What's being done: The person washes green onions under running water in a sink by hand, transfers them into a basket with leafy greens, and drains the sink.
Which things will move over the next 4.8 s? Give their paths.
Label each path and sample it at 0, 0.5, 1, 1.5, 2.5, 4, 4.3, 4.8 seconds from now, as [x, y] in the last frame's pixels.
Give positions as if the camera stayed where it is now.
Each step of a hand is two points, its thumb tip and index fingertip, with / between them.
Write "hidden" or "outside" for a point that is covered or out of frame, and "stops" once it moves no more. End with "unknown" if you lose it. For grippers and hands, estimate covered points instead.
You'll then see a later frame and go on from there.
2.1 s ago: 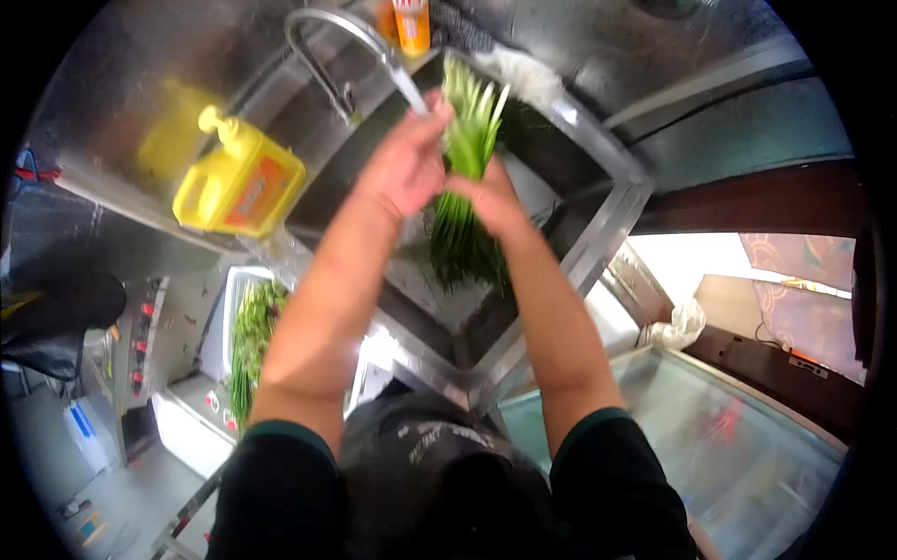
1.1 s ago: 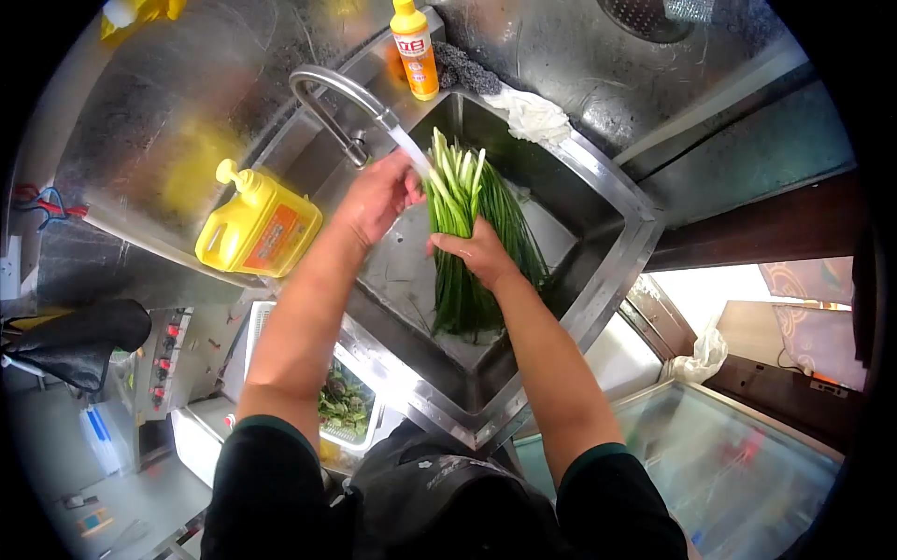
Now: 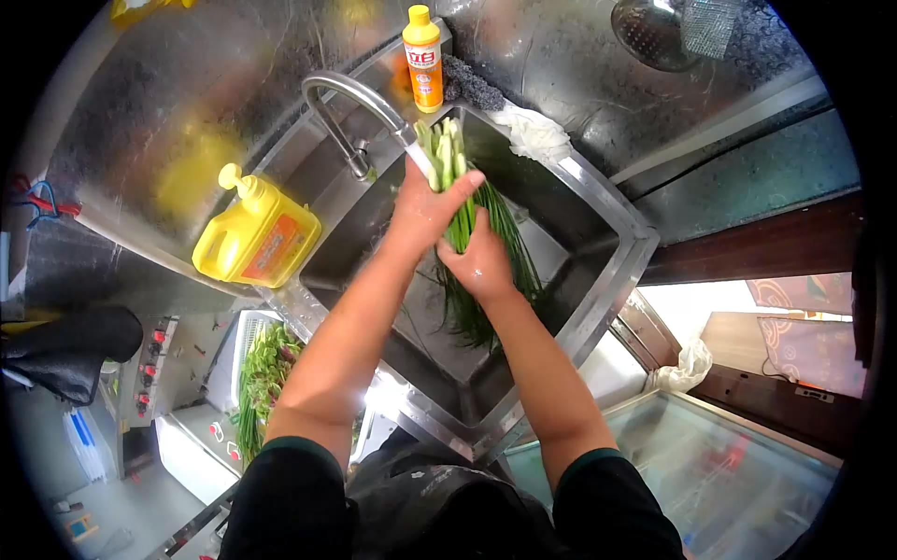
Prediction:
bunch of green onions: [460, 224] [447, 236] [461, 227] [452, 233] [459, 218] [222, 392] [250, 398] [246, 406]
left hand: [470, 171]/[446, 150] [446, 180]/[447, 155] [462, 169]/[463, 151] [439, 183]/[448, 173] [484, 325]/[429, 256] [217, 439]/[211, 435] [244, 401]/[243, 396] [249, 414]/[242, 389]
right hand: [435, 245]/[470, 208] [460, 222]/[461, 223] [441, 236]/[441, 218] [438, 202]/[438, 199] [436, 244]/[437, 223] [236, 436]/[244, 422] [272, 429]/[277, 415] [283, 417]/[285, 407]

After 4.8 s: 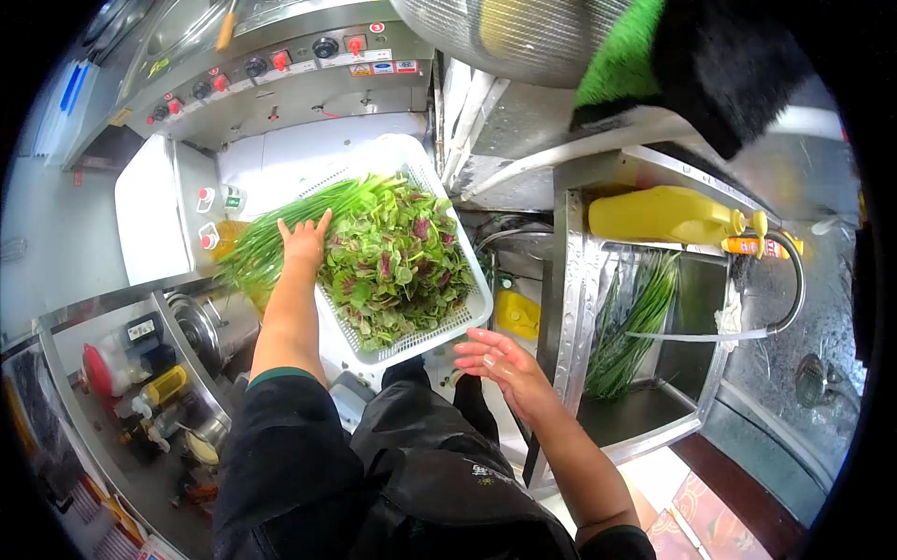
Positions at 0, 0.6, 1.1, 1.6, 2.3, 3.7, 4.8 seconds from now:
bunch of green onions: [634, 325] [634, 325] [608, 314] [601, 325] [587, 331] [685, 322] [655, 354]
left hand: [310, 245]/[327, 211] [547, 253]/[578, 225] [622, 288]/[589, 275] [619, 300]/[601, 296] [611, 315]/[596, 315] [700, 354]/[692, 336] [676, 356]/[674, 357]
right hand: [487, 356]/[473, 334] [663, 341]/[668, 334] [593, 338]/[607, 330] [625, 340]/[607, 333] [608, 340]/[603, 335] [676, 366]/[709, 346] [766, 297]/[756, 290]

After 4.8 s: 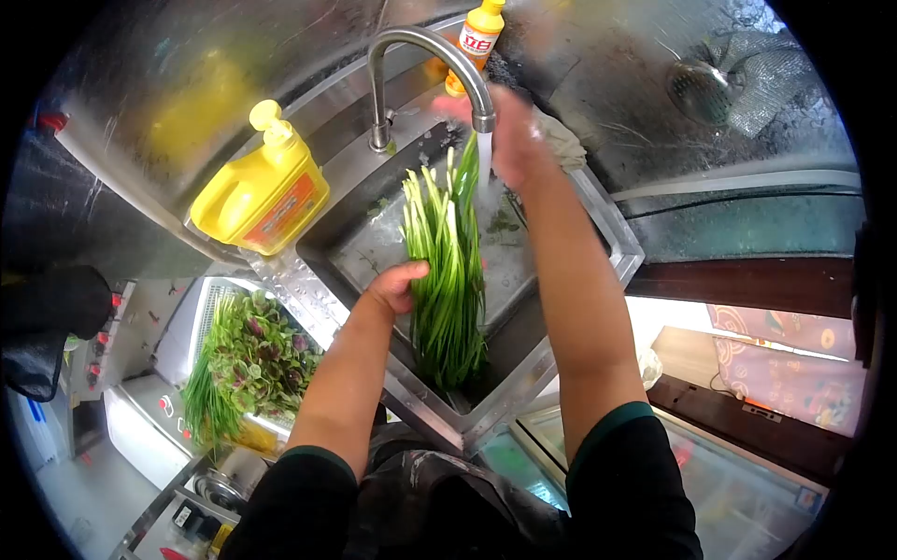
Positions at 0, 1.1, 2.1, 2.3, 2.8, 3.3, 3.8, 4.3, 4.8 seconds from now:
bunch of green onions: [446, 269] [428, 258] [428, 246] [445, 254] [491, 224] [485, 224] [491, 227] [480, 231] [476, 183]
left hand: [426, 266]/[470, 252] [397, 242]/[449, 231] [402, 240]/[444, 221] [431, 233]/[463, 231] [479, 181]/[476, 177] [476, 207]/[462, 214] [470, 163]/[450, 165] [487, 106]/[490, 107] [482, 172]/[477, 152]
right hand: [477, 93]/[458, 104] [601, 148]/[609, 157] [492, 232]/[502, 229] [499, 211]/[502, 209] [515, 167]/[516, 158] [474, 195]/[497, 148] [485, 188]/[487, 166] [454, 203]/[470, 172] [474, 133]/[512, 93]

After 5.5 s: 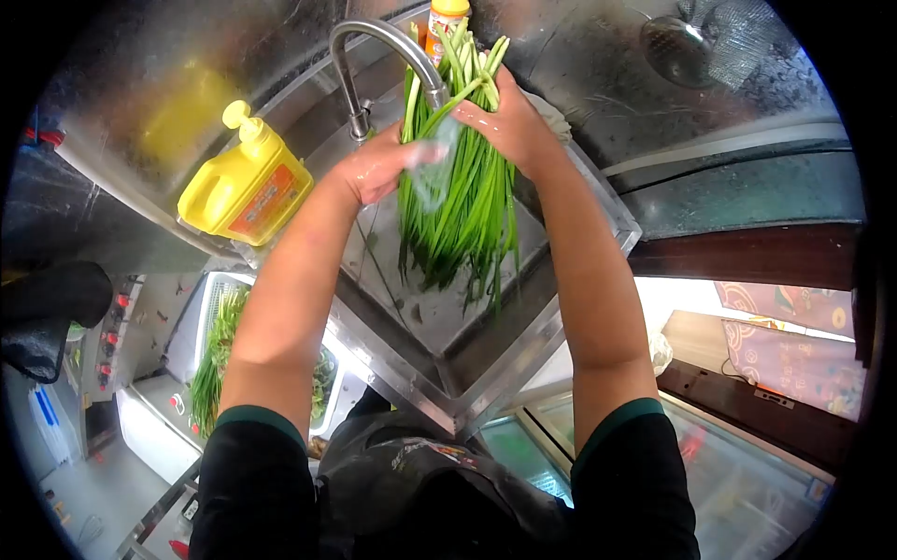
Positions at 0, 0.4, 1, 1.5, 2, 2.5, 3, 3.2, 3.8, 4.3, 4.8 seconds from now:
bunch of green onions: [455, 161] [446, 167] [409, 168] [396, 171] [452, 209] [460, 205] [447, 202] [448, 198] [430, 200] [429, 188] [417, 178]
left hand: [447, 151]/[450, 123] [467, 164]/[455, 131] [425, 139]/[434, 135] [405, 161]/[414, 150] [447, 179]/[463, 173] [458, 181]/[445, 162] [421, 175]/[432, 162] [447, 178]/[436, 151] [419, 178]/[422, 156] [433, 176]/[432, 152] [412, 167]/[422, 149]
right hand: [452, 106]/[478, 67] [439, 114]/[437, 101] [349, 289]/[350, 289] [381, 295]/[383, 312] [471, 182]/[463, 175] [471, 188]/[486, 166] [488, 178]/[496, 157] [473, 167]/[482, 147] [449, 174]/[452, 158] [448, 164]/[445, 144] [453, 164]/[439, 133]

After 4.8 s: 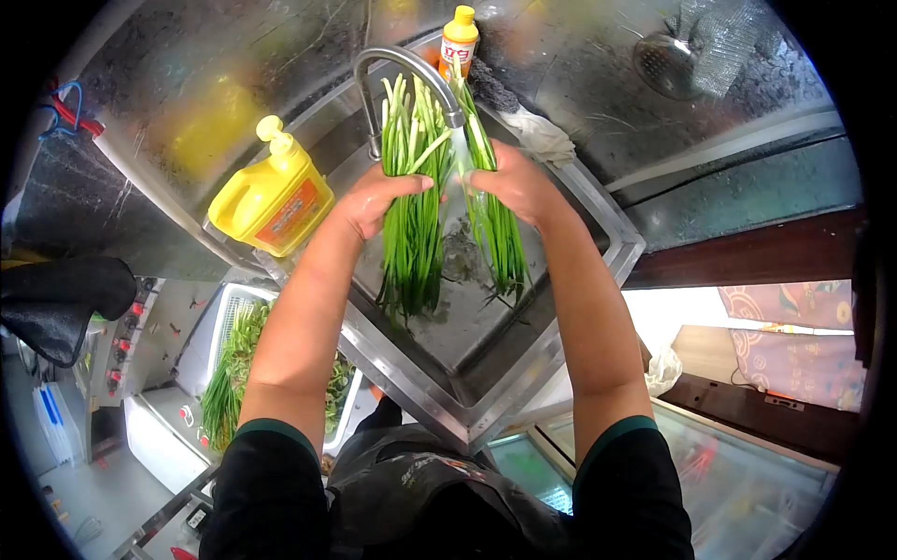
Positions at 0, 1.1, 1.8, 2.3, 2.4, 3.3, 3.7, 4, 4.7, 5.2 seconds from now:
bunch of green onions: [435, 193] [448, 184] [470, 181] [456, 201] [453, 202] [451, 186] [451, 171] [450, 209] [354, 279] [352, 266]
left hand: [430, 183]/[438, 167] [438, 156]/[437, 147] [458, 138]/[456, 134] [439, 183]/[443, 168] [461, 197]/[450, 173] [461, 217]/[462, 197] [480, 198]/[473, 180] [472, 217]/[479, 210] [379, 308]/[391, 274] [383, 309]/[393, 259]
right hand: [467, 180]/[454, 152] [471, 164]/[472, 145] [460, 171]/[468, 141] [469, 173]/[465, 150] [447, 178]/[451, 157] [443, 151]/[447, 139] [476, 125]/[458, 127] [433, 151]/[445, 151] [412, 98]/[408, 113] [478, 286]/[488, 284]

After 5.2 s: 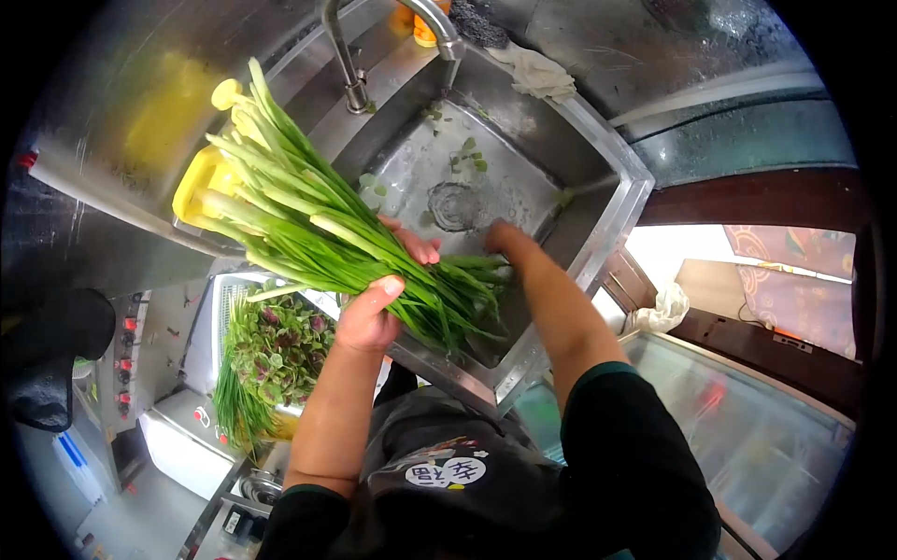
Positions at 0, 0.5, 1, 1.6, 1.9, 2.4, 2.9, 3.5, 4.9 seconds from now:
bunch of green onions: [350, 238] [379, 264] [160, 468] [194, 402] [226, 358] [242, 349] [231, 373] [238, 395] [238, 395]
left hand: [396, 283]/[397, 221] [409, 273]/[436, 208] [236, 498]/[229, 428] [198, 410]/[189, 398] [229, 357]/[222, 354] [241, 340]/[236, 335] [225, 339]/[217, 326] [435, 315]/[435, 306] [423, 314]/[415, 313]
right hand: [482, 234]/[491, 231] [532, 219]/[528, 208] [552, 283]/[517, 288] [417, 341]/[424, 317] [415, 357]/[426, 321] [415, 358]/[428, 323] [414, 363]/[426, 326] [529, 292]/[523, 284] [461, 209]/[451, 197]

